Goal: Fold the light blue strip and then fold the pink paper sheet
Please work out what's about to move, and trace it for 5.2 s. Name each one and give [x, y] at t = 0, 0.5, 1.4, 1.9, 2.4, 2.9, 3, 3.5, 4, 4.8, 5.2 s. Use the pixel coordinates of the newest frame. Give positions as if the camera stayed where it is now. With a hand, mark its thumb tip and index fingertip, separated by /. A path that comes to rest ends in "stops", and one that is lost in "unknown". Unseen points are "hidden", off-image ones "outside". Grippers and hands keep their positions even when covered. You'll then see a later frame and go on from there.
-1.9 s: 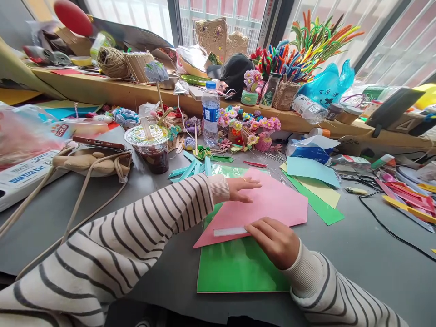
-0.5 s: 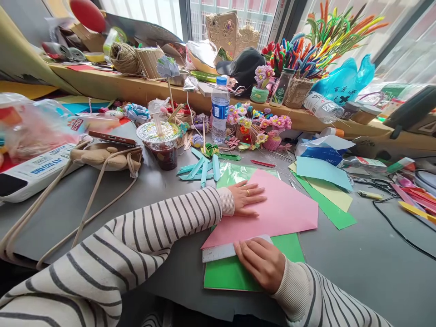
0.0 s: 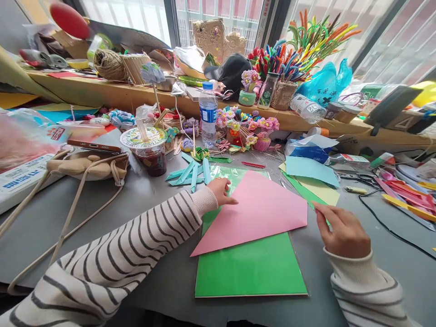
pink paper sheet: [258, 212] [256, 211] [254, 207] [268, 185] [250, 188] [251, 185] [245, 182] [248, 171] [243, 141] [223, 130] [223, 130]
left hand: [240, 205]/[231, 187] [241, 208]/[235, 194] [231, 205]/[223, 194] [235, 190]/[234, 181] [229, 182]/[227, 182] [227, 180]/[224, 181] [224, 177]/[222, 178] [229, 184]/[229, 185] [234, 176]/[233, 177] [223, 169]/[223, 172] [222, 169]/[221, 173]
right hand: [319, 213]/[313, 203] [313, 207]/[316, 203] [284, 207]/[288, 214] [303, 182]/[301, 176] [280, 181]/[281, 182] [283, 180]/[284, 184] [279, 182]/[279, 184] [265, 188]/[265, 192] [253, 199]/[253, 203] [246, 208]/[251, 212] [246, 211]/[255, 213]

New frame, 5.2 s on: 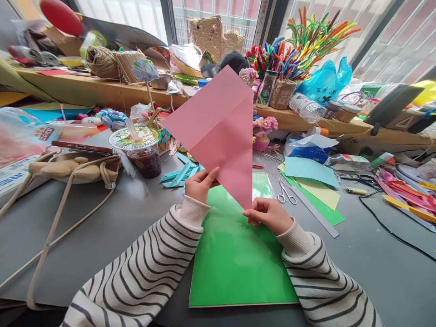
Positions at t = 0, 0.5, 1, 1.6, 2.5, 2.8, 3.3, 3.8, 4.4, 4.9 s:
pink paper sheet: [219, 130] [218, 134] [254, 192] [244, 200] [242, 204] [235, 215] [263, 157] [241, 164] [219, 170] [229, 182]
left hand: [219, 170]/[218, 175] [215, 169]/[214, 174] [231, 196]/[230, 200] [224, 186]/[225, 187] [221, 183]/[223, 185] [220, 184]/[223, 182] [244, 204]/[248, 183] [235, 176]/[232, 169] [228, 171]/[240, 165] unknown
right hand: [244, 215]/[253, 217] [248, 205]/[249, 213] [272, 189]/[268, 187] [276, 188]/[275, 185] [286, 191]/[284, 188] [290, 193]/[286, 192] [289, 182]/[295, 178] [273, 191]/[272, 185] [254, 211]/[244, 190] [272, 198]/[269, 166]

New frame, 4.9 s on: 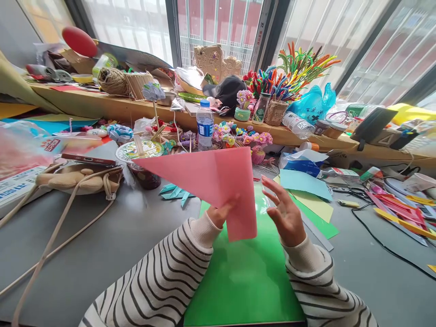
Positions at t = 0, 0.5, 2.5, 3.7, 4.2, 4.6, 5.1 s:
pink paper sheet: [227, 195] [240, 211] [236, 223] [228, 193] [232, 200] [234, 200] [236, 205]
right hand: [267, 210]/[264, 181] [263, 196]/[264, 190] [289, 181]/[278, 188] [257, 189]/[252, 189] [257, 196]/[254, 190] [266, 182]/[276, 163] [266, 180]/[266, 176]

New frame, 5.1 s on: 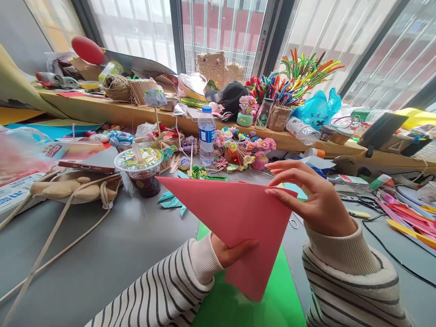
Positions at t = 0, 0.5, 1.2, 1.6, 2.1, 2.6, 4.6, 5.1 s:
pink paper sheet: [240, 218] [239, 219] [239, 220] [237, 219] [236, 217] [230, 225] [244, 231] [240, 233]
left hand: [254, 244]/[261, 231] [254, 243]/[259, 228] [255, 245]/[261, 231] [254, 241]/[261, 230] [252, 235]/[259, 221] [243, 233]/[250, 221] unknown
right hand: [272, 192]/[273, 188] [278, 196]/[279, 188] [271, 192]/[275, 192] [269, 187]/[274, 190] [267, 187]/[271, 188] [276, 209]/[280, 209] [284, 211]/[280, 208] [289, 210]/[287, 206]

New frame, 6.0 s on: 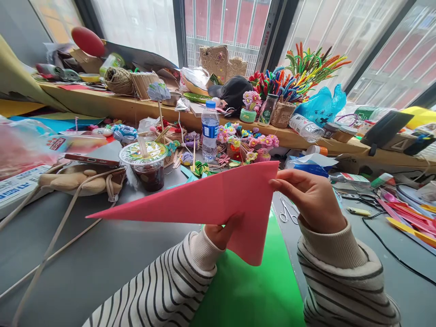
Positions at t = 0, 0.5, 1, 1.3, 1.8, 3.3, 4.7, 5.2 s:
pink paper sheet: [228, 198] [229, 195] [234, 194] [236, 195] [237, 193] [227, 184] [210, 177] [208, 173]
left hand: [240, 215]/[241, 204] [244, 211]/[246, 203] [245, 206]/[244, 197] [249, 209]/[249, 199] [244, 206]/[242, 216] [236, 198]/[234, 211] [219, 190]/[221, 197] [215, 186]/[217, 192]
right hand: [271, 185]/[271, 180] [267, 181]/[268, 179] [261, 189]/[259, 192] [264, 192]/[262, 198] [265, 198]/[261, 200] [254, 208]/[253, 214] [251, 215]/[253, 221] [254, 213]/[253, 218]

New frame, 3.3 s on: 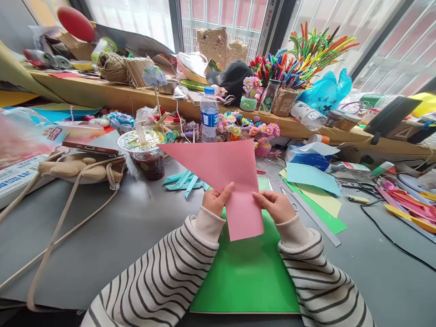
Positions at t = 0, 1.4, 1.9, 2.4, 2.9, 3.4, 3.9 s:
pink paper sheet: [227, 173] [210, 165] [207, 161] [256, 259] [240, 244] [238, 256] [235, 238]
left hand: [236, 186]/[234, 198] [219, 178]/[221, 185] [215, 174]/[217, 180] [247, 214]/[257, 203] [225, 179]/[221, 165] [251, 185]/[249, 176] [237, 171]/[233, 163]
right hand: [253, 195]/[253, 201] [251, 202]/[252, 207] [253, 200]/[253, 205] [266, 188]/[259, 208] [258, 201]/[255, 207] [250, 209]/[252, 218] [254, 209]/[255, 216]

